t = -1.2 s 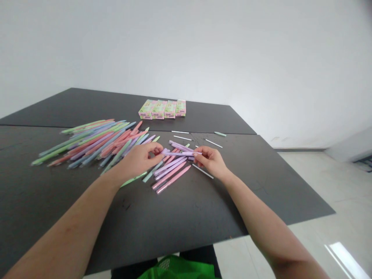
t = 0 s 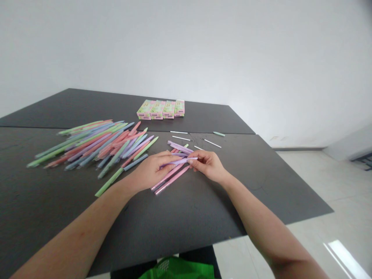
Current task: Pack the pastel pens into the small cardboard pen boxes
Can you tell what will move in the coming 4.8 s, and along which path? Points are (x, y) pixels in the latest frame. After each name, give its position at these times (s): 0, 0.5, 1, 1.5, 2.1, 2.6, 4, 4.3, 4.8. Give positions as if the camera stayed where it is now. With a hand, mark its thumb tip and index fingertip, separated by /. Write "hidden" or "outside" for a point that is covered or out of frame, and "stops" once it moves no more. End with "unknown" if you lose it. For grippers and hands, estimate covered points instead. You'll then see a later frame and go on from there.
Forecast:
purple pen: (180, 161) (180, 162) (179, 163) (180, 162) (200, 145) (195, 160) stops
purple pen barrel: hidden hidden hidden hidden hidden hidden hidden (159, 158) (164, 145)
purple pen tip section: hidden hidden hidden hidden hidden hidden (191, 163) (192, 160) (192, 152)
left hand: (175, 165)/(185, 159) (175, 166)/(185, 159) (174, 166)/(184, 160) (174, 166)/(183, 160) (160, 153)/(161, 149) (154, 149)/(158, 146) (159, 159)/(157, 161) (159, 159)/(156, 159) (160, 151)/(158, 151)
right hand: (189, 162)/(188, 161) (192, 155)/(191, 166) (191, 157)/(193, 168) (189, 163)/(188, 162) (204, 143)/(203, 152) (197, 153)/(199, 161) (194, 167)/(196, 167) (195, 165)/(197, 166) (195, 155)/(194, 155)

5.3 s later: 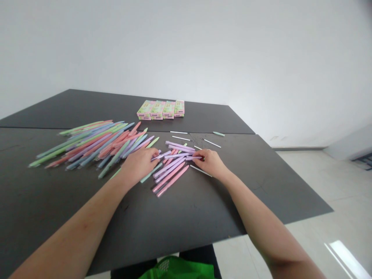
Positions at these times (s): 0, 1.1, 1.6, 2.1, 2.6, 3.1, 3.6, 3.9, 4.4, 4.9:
purple pen tip section: (196, 157) (193, 165) stops
teal pen barrel: (151, 173) hidden (158, 156) (156, 166) (155, 167) (155, 167) hidden hidden hidden hidden
green pen barrel: (131, 180) (131, 180) (131, 180) (129, 181) (127, 182) (147, 157) (174, 159) (172, 154) stops
green pen tip section: (207, 159) (207, 159) (204, 158) (203, 156) (204, 156) (202, 150) (191, 165) (192, 163) (198, 153) (197, 154)
left hand: (159, 159)/(158, 156) (156, 167)/(152, 170) (163, 157)/(160, 156) (161, 159)/(160, 160) (133, 180)/(132, 179) (151, 155)/(146, 159) (174, 158)/(173, 154) (171, 154)/(167, 153) (171, 156)/(165, 154) (173, 158)/(166, 155)
right hand: (194, 159)/(191, 159) (210, 155)/(209, 155) (206, 160)/(207, 159) (206, 159)/(206, 159) (206, 159)/(206, 159) (203, 152)/(204, 154) (188, 165)/(184, 162) (189, 167)/(189, 164) (197, 154)/(197, 151) (194, 158)/(194, 153)

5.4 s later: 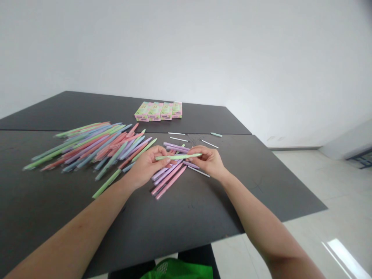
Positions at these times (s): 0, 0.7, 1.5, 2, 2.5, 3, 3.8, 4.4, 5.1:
left hand: (172, 160)/(168, 157) (174, 162)/(178, 158) (171, 160)/(175, 155) (172, 162)/(176, 157) (172, 161)/(174, 156) (171, 162)/(175, 157) (170, 161)/(174, 156) (171, 161)/(174, 152) (134, 145)/(139, 144)
right hand: (189, 161)/(188, 155) (188, 157)/(188, 158) (193, 159)/(194, 153) (193, 153)/(194, 165) (192, 160)/(193, 154) (193, 156)/(194, 165) (190, 160)/(190, 157) (191, 158)/(191, 159) (199, 155)/(197, 156)

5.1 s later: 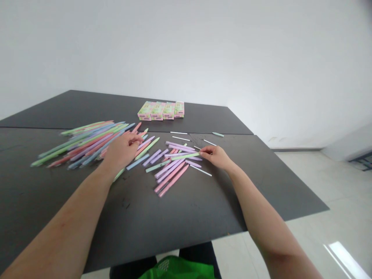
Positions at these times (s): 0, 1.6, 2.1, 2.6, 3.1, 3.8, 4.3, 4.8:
green pen barrel: (118, 175) (88, 201) (87, 201) (168, 154) (177, 153) (178, 154) (178, 152) (174, 147)
green pen tip section: hidden hidden (194, 142) (189, 146) (193, 154) (194, 154) (191, 155) (191, 155)
left hand: (138, 143)/(142, 142) (126, 167)/(119, 169) (115, 179)/(109, 182) (170, 152)/(169, 154) (177, 157)/(182, 151) (175, 157)/(182, 150) (179, 151)/(178, 152) (172, 148)/(165, 146)
right hand: (201, 154)/(199, 155) (197, 144)/(193, 142) (197, 143)/(197, 142) (193, 146)/(193, 145) (191, 152)/(193, 148) (190, 157)/(187, 153) (188, 157)/(186, 156) (189, 157)/(187, 156)

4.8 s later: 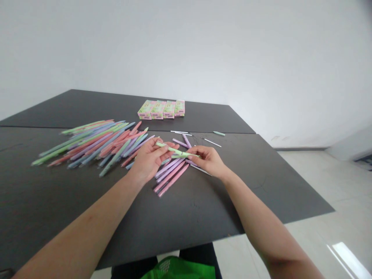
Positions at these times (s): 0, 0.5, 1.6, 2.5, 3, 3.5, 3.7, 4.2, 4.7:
green pen barrel: (169, 148) (173, 152) (174, 154) stops
left hand: (171, 148)/(163, 145) (176, 152)/(175, 151) (174, 157)/(177, 152) (172, 157)/(173, 153) (171, 157)/(175, 152) (171, 158)/(176, 153) stops
right hand: (188, 157)/(186, 156) (191, 154)/(188, 153) (194, 155)/(195, 149) (193, 155)/(193, 151) (193, 149)/(196, 161) (192, 156)/(191, 155) (191, 153)/(195, 162) (192, 154)/(192, 154) (192, 154)/(193, 155)

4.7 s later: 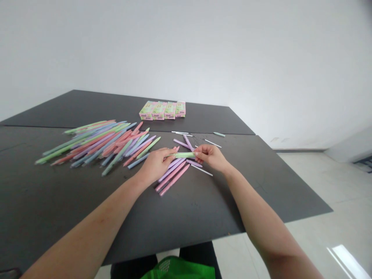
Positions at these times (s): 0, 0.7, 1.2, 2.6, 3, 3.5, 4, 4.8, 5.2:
green pen barrel: (176, 155) (185, 149) (185, 150) (183, 149) (183, 149) (180, 145) (190, 142) (196, 142) (196, 142)
green pen tip section: (191, 155) (199, 146) (198, 150) (196, 152) (195, 154) (195, 151) (200, 150) (200, 147) (200, 147)
left hand: (175, 157)/(179, 151) (145, 158)/(144, 158) (149, 152)/(147, 154) (160, 158)/(155, 159) (164, 158)/(157, 160) (163, 157)/(157, 159) (163, 154)/(160, 155) (161, 152)/(157, 155) (160, 153)/(157, 154)
right hand: (193, 154)/(195, 155) (203, 144)/(204, 147) (202, 150)/(200, 150) (202, 154)/(198, 153) (199, 156)/(197, 156) (204, 155)/(202, 158) (205, 154)/(204, 156) (202, 154)/(199, 155) (194, 164)/(193, 162)

